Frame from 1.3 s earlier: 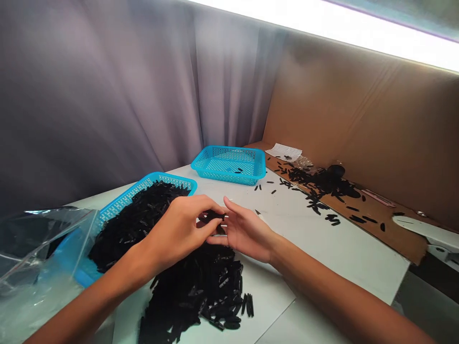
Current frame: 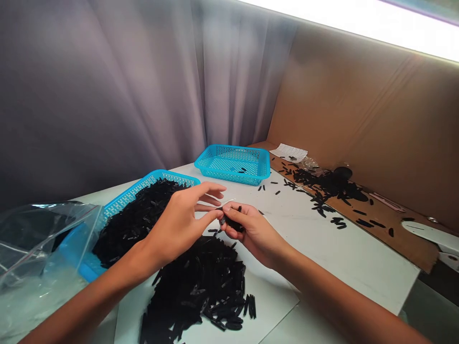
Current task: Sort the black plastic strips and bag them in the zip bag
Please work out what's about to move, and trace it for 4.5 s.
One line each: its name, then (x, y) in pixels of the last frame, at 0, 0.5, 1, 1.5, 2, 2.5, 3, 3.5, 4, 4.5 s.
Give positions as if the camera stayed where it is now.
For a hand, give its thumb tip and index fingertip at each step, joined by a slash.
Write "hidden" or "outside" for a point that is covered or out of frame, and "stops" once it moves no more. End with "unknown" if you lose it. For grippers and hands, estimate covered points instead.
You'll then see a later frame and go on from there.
handful of black plastic strips: (233, 223) (236, 220) (239, 221) (237, 222) (237, 223) (237, 218) (244, 216) (248, 215) (246, 222) (246, 222)
left hand: (222, 209)/(227, 192) (222, 201)/(223, 194) (222, 200)/(224, 201) (223, 198)/(220, 212) (189, 178)/(186, 182) (228, 216)/(226, 214) (221, 204)/(221, 202) (219, 204)/(224, 204) (223, 196)/(222, 209) (224, 197)/(226, 211)
right hand: (221, 204)/(222, 219) (227, 199)/(224, 216) (231, 200)/(227, 218) (227, 201)/(223, 219) (225, 203)/(223, 219) (225, 199)/(221, 214) (228, 197)/(230, 213) (232, 199)/(232, 212) (232, 200)/(230, 218) (234, 201)/(234, 218)

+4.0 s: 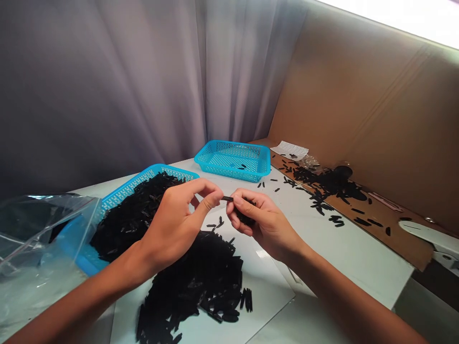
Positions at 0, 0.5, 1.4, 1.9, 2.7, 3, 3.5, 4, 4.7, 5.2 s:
handful of black plastic strips: (245, 217) (245, 217) (234, 220) (235, 221) (248, 205) (250, 207) (248, 211) (247, 211) (233, 223) (242, 209)
black plastic strip: hidden hidden hidden (223, 209) (224, 199) (226, 197) (227, 196) (224, 196) hidden hidden
left hand: (223, 191)/(222, 204) (224, 192)/(225, 206) (219, 211)/(225, 207) (218, 208)/(216, 209) (221, 206)/(220, 199) (222, 200)/(221, 200) (222, 197)/(220, 199) (213, 190)/(211, 198) (221, 217)/(225, 220) (223, 205)/(222, 204)
right hand: (232, 194)/(230, 213) (234, 195)/(233, 213) (224, 211)/(219, 213) (225, 212)/(215, 211) (228, 194)/(232, 203) (230, 193)/(235, 204) (230, 192)/(239, 209) (230, 192)/(233, 206) (224, 195)/(220, 221) (222, 200)/(224, 209)

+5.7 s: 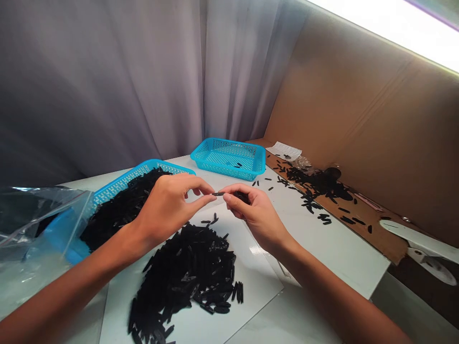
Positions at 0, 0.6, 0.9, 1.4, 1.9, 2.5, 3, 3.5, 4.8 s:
handful of black plastic strips: (242, 199) (241, 206) (237, 207) (229, 217) (240, 199) (240, 209) (239, 208) (226, 220) (232, 214)
black plastic strip: hidden hidden hidden (223, 206) (218, 194) (221, 196) (200, 184) hidden hidden
left hand: (215, 196)/(214, 196) (218, 194)/(218, 200) (182, 175)/(179, 172) (216, 208)/(221, 207) (214, 197)/(213, 195) (215, 194)/(216, 201) (195, 183)/(195, 183) (218, 213)/(223, 212) (213, 201)/(215, 201)
right hand: (223, 194)/(220, 195) (223, 193)/(225, 203) (227, 195)/(217, 194) (216, 214)/(208, 206) (222, 196)/(222, 196) (223, 194)/(226, 203) (225, 193)/(224, 198) (222, 190)/(213, 214) (223, 198)/(223, 208)

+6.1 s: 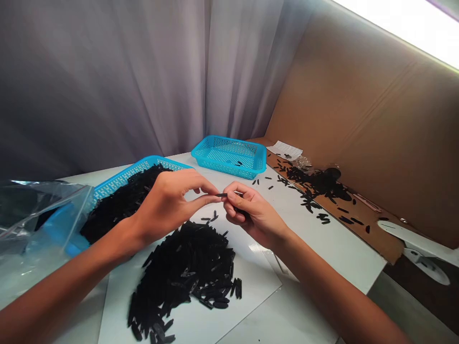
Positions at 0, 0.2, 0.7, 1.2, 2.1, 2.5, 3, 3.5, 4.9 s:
handful of black plastic strips: (241, 209) (238, 210) (235, 206) (239, 204) (237, 206) (228, 207) (233, 212) (239, 205) (236, 205)
black plastic strip: (222, 195) (208, 179) hidden hidden hidden hidden hidden hidden hidden
left hand: (220, 198)/(218, 198) (203, 181)/(201, 178) (219, 204)/(222, 203) (217, 195)/(219, 193) (208, 183)/(207, 188) (219, 204)/(223, 201) (215, 196)/(215, 196) (216, 195)/(216, 194) (187, 168)/(184, 170)
right hand: (226, 190)/(229, 201) (224, 192)/(222, 200) (221, 201)/(216, 194) (223, 192)/(225, 199) (227, 190)/(226, 195) (227, 214)/(217, 200) (218, 199)/(216, 202) (220, 197)/(226, 203) (228, 188)/(222, 193)

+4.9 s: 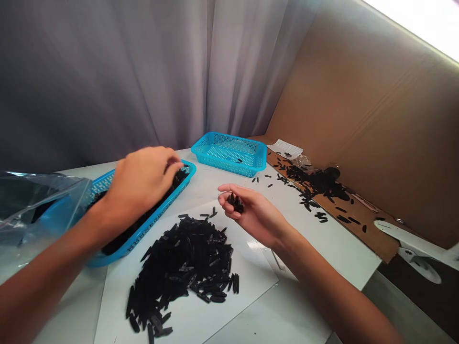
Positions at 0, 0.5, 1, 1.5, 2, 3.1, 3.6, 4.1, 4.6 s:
handful of black plastic strips: (235, 202) (227, 211) (227, 209) (234, 205) (233, 205) (229, 212) (233, 208) (239, 205) (239, 204)
left hand: (187, 164)/(184, 166) (221, 212)/(222, 214) (213, 197)/(212, 196) (213, 193)/(213, 192) (218, 193)/(217, 196) (219, 202)/(223, 201) (218, 195)/(221, 195) (218, 189)/(217, 189) (217, 190)/(217, 187)
right hand: (228, 185)/(222, 190) (226, 187)/(221, 197) (218, 195)/(215, 196) (220, 194)/(225, 203) (222, 187)/(225, 200) (221, 211)/(212, 200) (220, 193)/(218, 199) (226, 183)/(228, 199) (225, 186)/(228, 196)

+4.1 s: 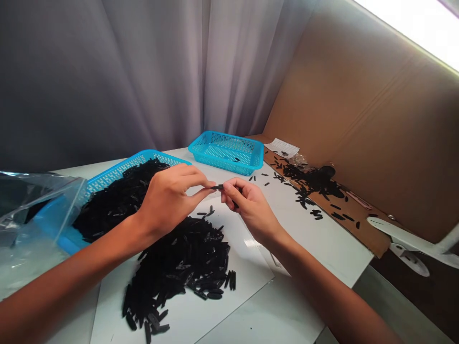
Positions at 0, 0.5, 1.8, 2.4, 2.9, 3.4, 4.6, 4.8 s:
handful of black plastic strips: (235, 203) (235, 202) (233, 202) (235, 198) (238, 199) (235, 204) (224, 206) (223, 207)
left hand: (214, 187)/(213, 187) (214, 189)/(213, 185) (209, 182)/(207, 185) (209, 193)/(210, 195) (209, 190)/(211, 189) (211, 188)/(211, 193) (218, 206)/(225, 209) (215, 197)/(219, 197)
right hand: (222, 181)/(225, 197) (222, 184)/(225, 194) (222, 184)/(225, 196) (212, 195)/(213, 202) (220, 189)/(222, 197) (221, 184)/(226, 198) (234, 176)/(215, 186) (221, 187)/(215, 193)

